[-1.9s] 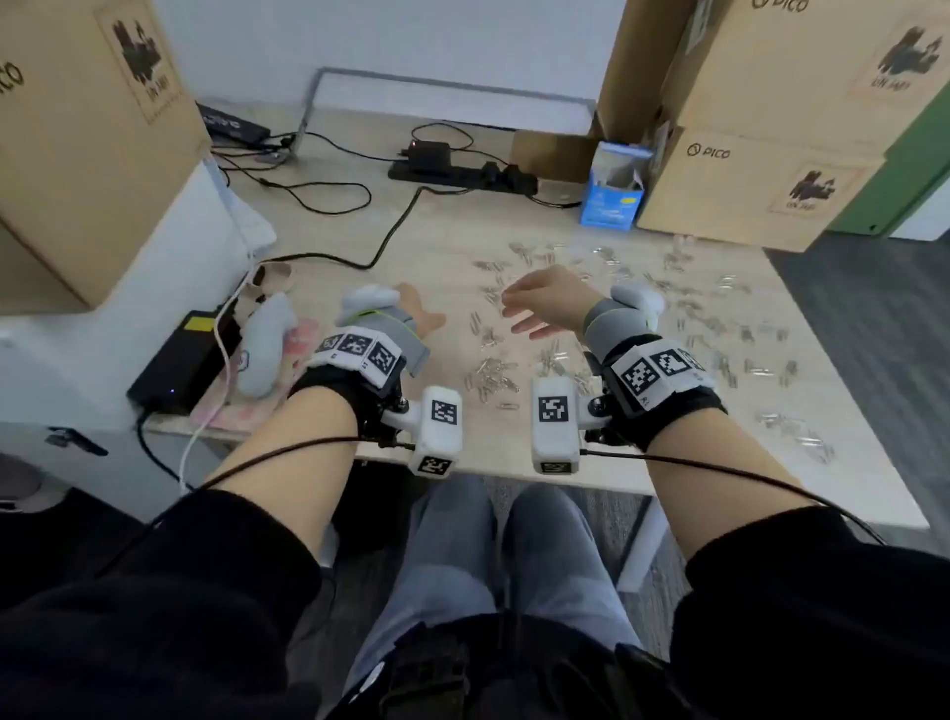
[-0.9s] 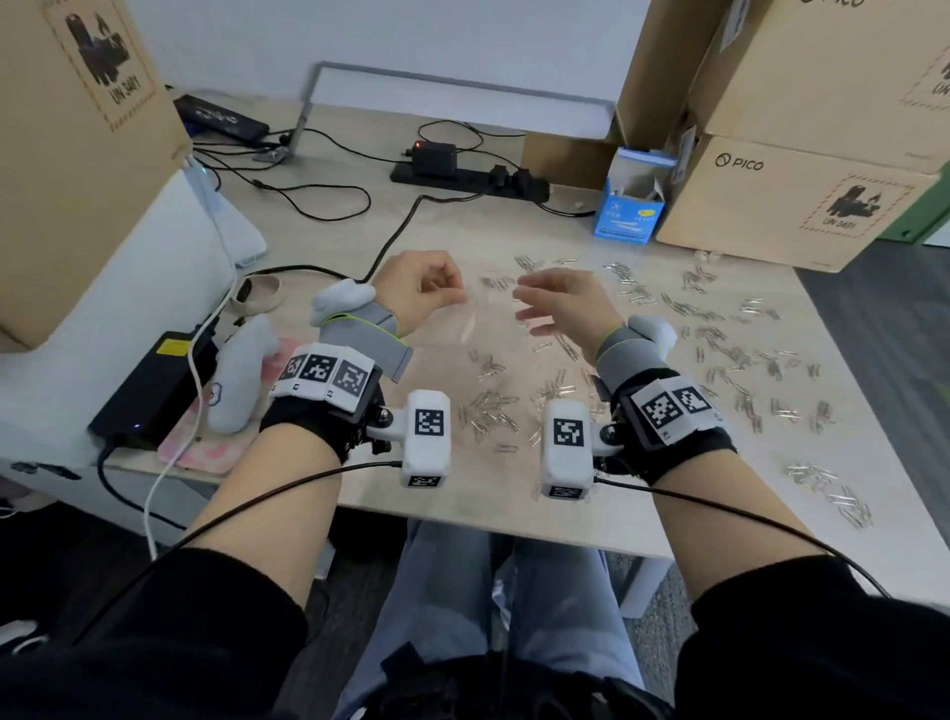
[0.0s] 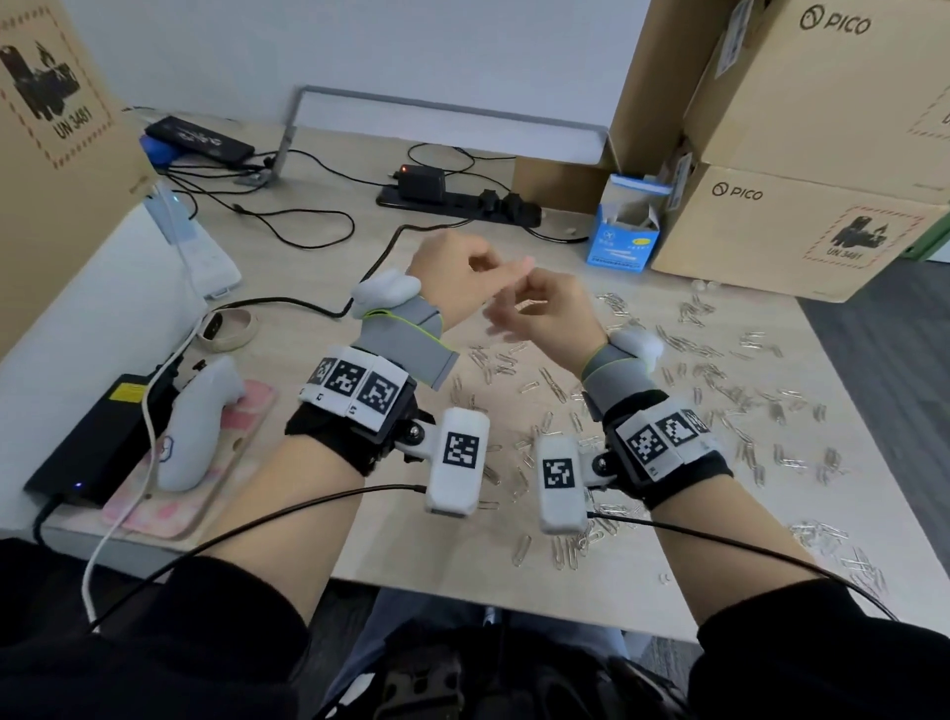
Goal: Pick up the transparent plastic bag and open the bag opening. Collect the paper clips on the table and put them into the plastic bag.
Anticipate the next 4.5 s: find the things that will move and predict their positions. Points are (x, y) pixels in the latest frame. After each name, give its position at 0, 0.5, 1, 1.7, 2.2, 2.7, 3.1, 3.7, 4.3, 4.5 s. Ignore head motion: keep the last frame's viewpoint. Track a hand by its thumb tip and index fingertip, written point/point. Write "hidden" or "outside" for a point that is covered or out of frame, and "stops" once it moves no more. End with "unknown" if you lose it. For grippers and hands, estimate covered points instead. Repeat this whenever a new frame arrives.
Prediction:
transparent plastic bag: (490, 330) (480, 335) (456, 328) (414, 329) (386, 342) (372, 349) (360, 355) (342, 364) stops
bunch of silver paper clips: hidden hidden hidden hidden hidden hidden hidden hidden (590, 467) (576, 436)
left hand: (529, 259)/(505, 286) (482, 291)/(483, 298) (455, 288)/(440, 303) (419, 295)/(409, 310) (436, 320)/(408, 332) (529, 320)/(531, 293) (568, 338)/(550, 310) (586, 470)/(573, 388) (602, 538)/(603, 431) (601, 471)/(594, 434)
right hand: (491, 304)/(500, 304) (491, 298)/(490, 308) (474, 292)/(478, 302) (461, 314)/(465, 324) (499, 354)/(500, 358) (590, 345)/(588, 348) (617, 343)/(615, 343) (613, 381)/(613, 386) (633, 404)/(634, 409) (637, 405)/(637, 412)

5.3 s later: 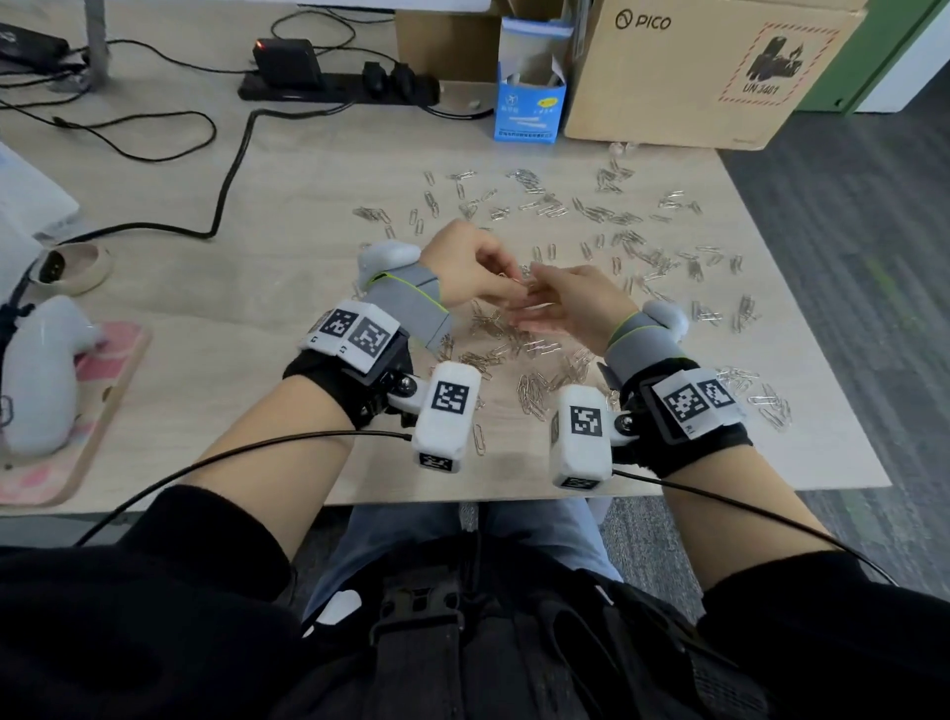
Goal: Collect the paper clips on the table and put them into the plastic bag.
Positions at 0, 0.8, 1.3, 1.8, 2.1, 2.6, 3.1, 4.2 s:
bunch of silver paper clips: (525, 282) (595, 305) (608, 352) (616, 351) (610, 339) (539, 296) (528, 292) (537, 327)
left hand: (521, 299)/(519, 284) (549, 377)/(533, 285) (562, 401)/(549, 343) (527, 340)/(526, 329) (525, 306)/(525, 299) (551, 305)/(556, 282) (422, 238)/(403, 207) (478, 412)/(467, 319)
right hand: (527, 265)/(513, 291) (582, 281)/(570, 281) (596, 318)/(584, 322) (606, 318)/(594, 322) (599, 307)/(585, 310) (533, 275)/(515, 272) (519, 265)/(505, 267) (527, 296)/(511, 300)

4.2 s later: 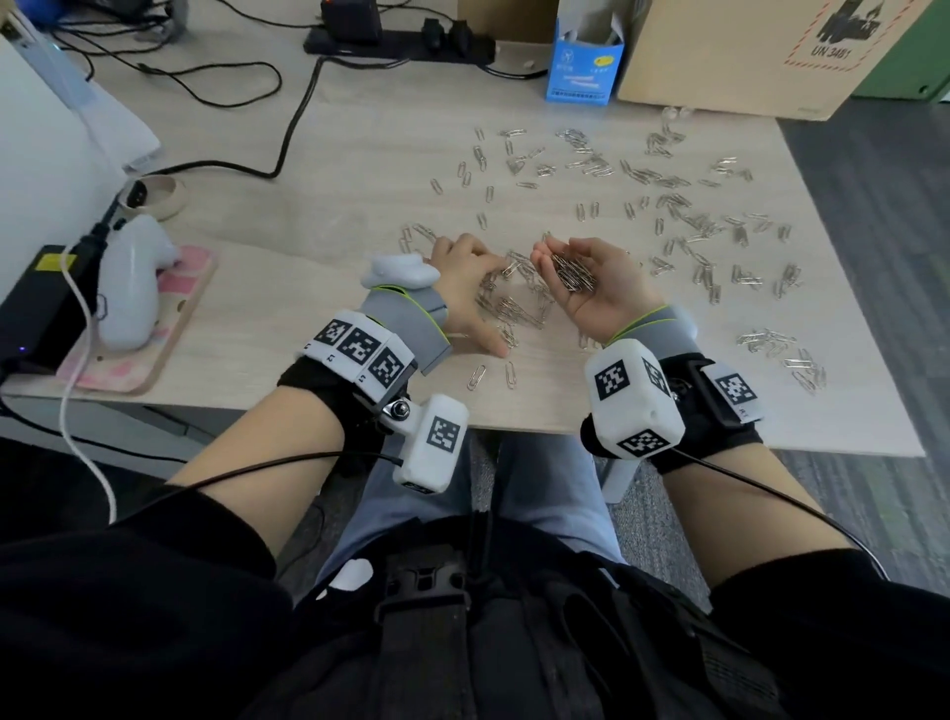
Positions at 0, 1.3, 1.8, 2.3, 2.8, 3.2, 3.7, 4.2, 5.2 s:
bunch of silver paper clips: (573, 273) (545, 271) (591, 265) (613, 288) (622, 288) (602, 276) (543, 273) (517, 274) (553, 290)
left hand: (510, 352)/(505, 266) (552, 251)/(556, 238) (565, 264)/(553, 235) (553, 314)/(547, 279) (540, 278)/(541, 269) (525, 236)/(528, 235) (556, 256)/(573, 238) (430, 299)/(404, 278) (474, 364)/(465, 265)
right hand: (566, 243)/(550, 244) (538, 236)/(515, 231) (583, 236)/(565, 232) (608, 257)/(594, 256) (614, 261)/(603, 257) (598, 246)/(581, 245) (538, 238)/(521, 216) (508, 249)/(487, 244) (545, 266)/(526, 261)

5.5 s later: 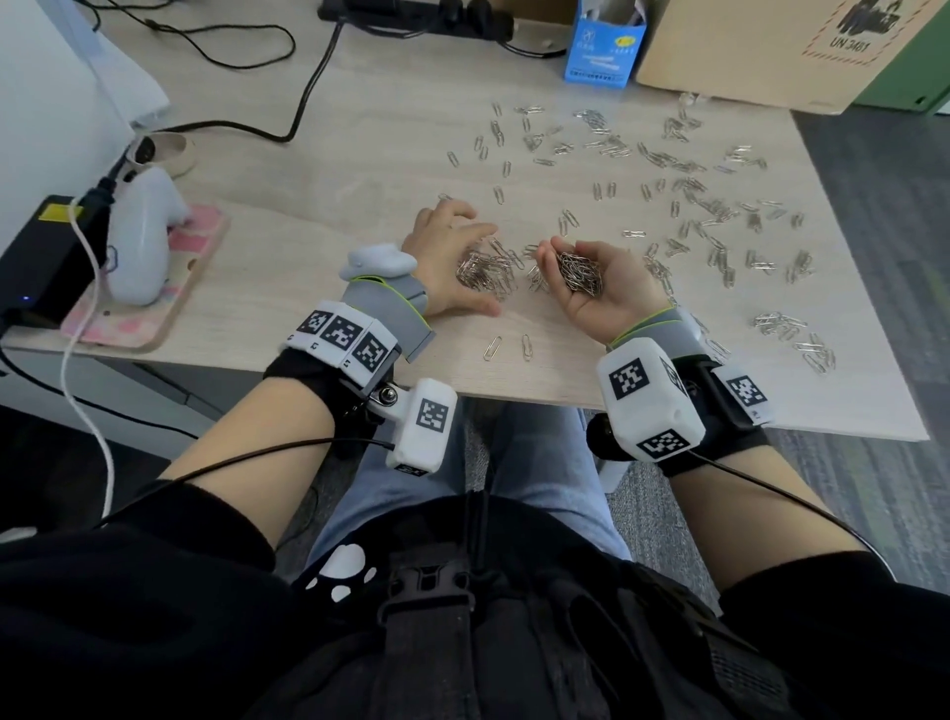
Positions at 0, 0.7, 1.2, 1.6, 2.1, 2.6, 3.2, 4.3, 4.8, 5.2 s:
transparent plastic bag: (285, 197) (285, 197) (285, 197) (285, 197) (285, 197) (366, 212) (399, 216) (389, 208) stops
bunch of silver paper clips: (579, 273) (579, 249) (552, 232) (549, 228) (532, 213) (485, 212) (451, 201) (404, 187) (394, 190) (385, 193)
left hand: (507, 313)/(495, 234) (495, 257)/(491, 248) (557, 205)/(555, 197) (551, 207)/(556, 191) (441, 169)/(437, 143) (363, 194)/(375, 172) (411, 179)/(421, 155) (391, 168)/(406, 144) (382, 163)/(399, 142) (393, 177)/(419, 159)
right hand: (569, 247)/(554, 239) (571, 222)/(557, 214) (546, 199)/(523, 190) (542, 193)/(526, 171) (521, 186)/(501, 175) (471, 186)/(447, 176) (441, 172)/(410, 172) (435, 120)/(416, 173) (451, 147)/(418, 151) (497, 173)/(474, 172)

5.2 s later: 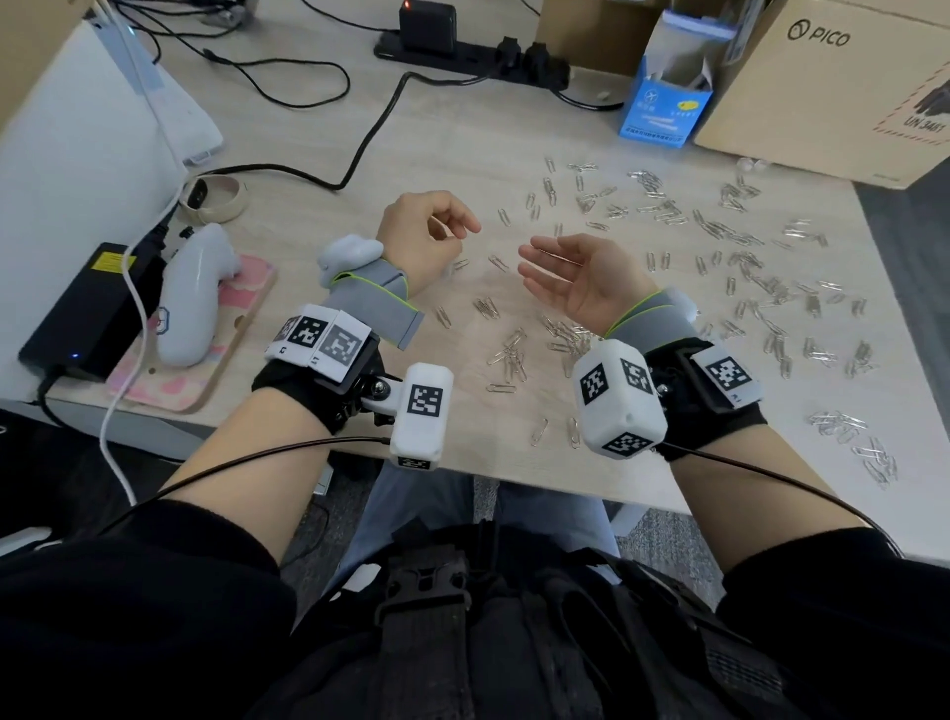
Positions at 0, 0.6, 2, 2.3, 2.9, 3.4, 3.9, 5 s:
transparent plastic bag: (433, 267) (411, 255) stops
bunch of silver paper clips: hidden (579, 351) (643, 356) (647, 360) (624, 358) (635, 355) (656, 365) (672, 306)
left hand: (450, 246)/(479, 232) (499, 326)/(485, 299) (621, 375)/(580, 295) (613, 394)/(554, 304) (580, 443)/(566, 317) (597, 390)/(584, 314) (666, 436)/(664, 319) (693, 319)/(691, 302)
right hand: (555, 247)/(533, 246) (658, 333)/(652, 325) (654, 413)/(691, 345) (662, 432)/(733, 381) (626, 394)/(692, 344) (643, 401)/(704, 359) (695, 342)/(692, 325) (717, 314)/(699, 311)

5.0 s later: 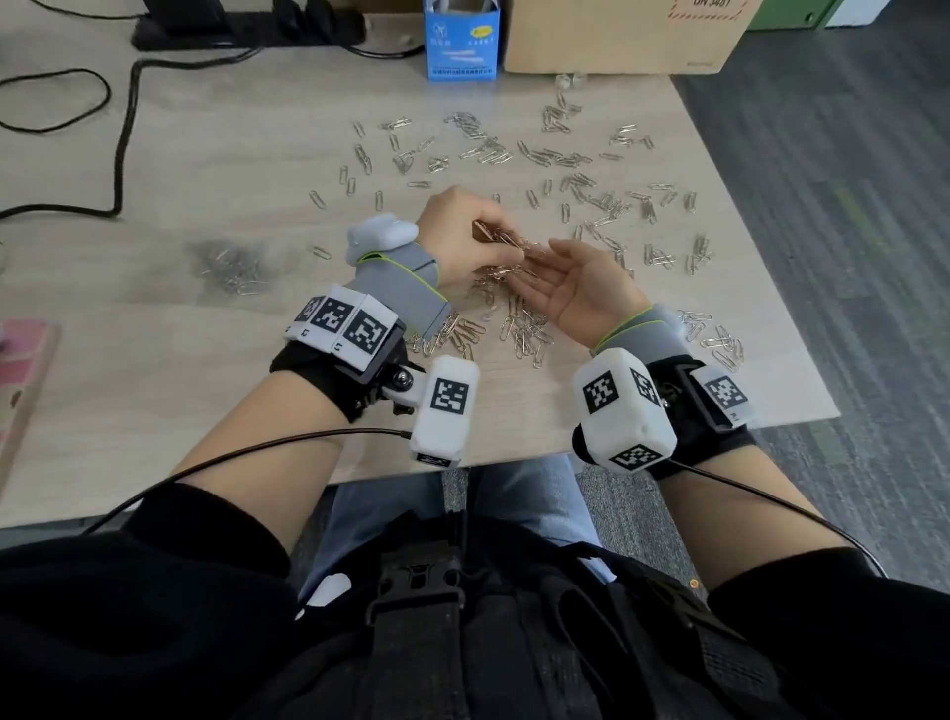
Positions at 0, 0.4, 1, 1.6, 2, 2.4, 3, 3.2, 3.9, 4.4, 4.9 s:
bunch of silver paper clips: (497, 249) (560, 280) (588, 286) (599, 291) (590, 285) (578, 279) (555, 280) (563, 283) (565, 301) (574, 296) (574, 292)
left hand: (520, 258)/(517, 240) (567, 259)/(569, 241) (530, 379)/(517, 250) (535, 291)/(526, 277) (501, 272)/(502, 268) (505, 248)/(501, 235) (555, 253)/(567, 240) (481, 230)/(496, 225) (475, 330)/(458, 320) (513, 361)/(494, 272) (493, 294)/(488, 279)
right hand: (546, 246)/(523, 247) (549, 245)/(525, 234) (582, 252)/(555, 248) (594, 260)/(565, 253) (586, 255)/(555, 248) (574, 247)/(546, 241) (548, 244)/(530, 241) (556, 250)/(530, 246) (552, 267)/(532, 262) (566, 266)/(547, 259) (568, 262)/(545, 255)

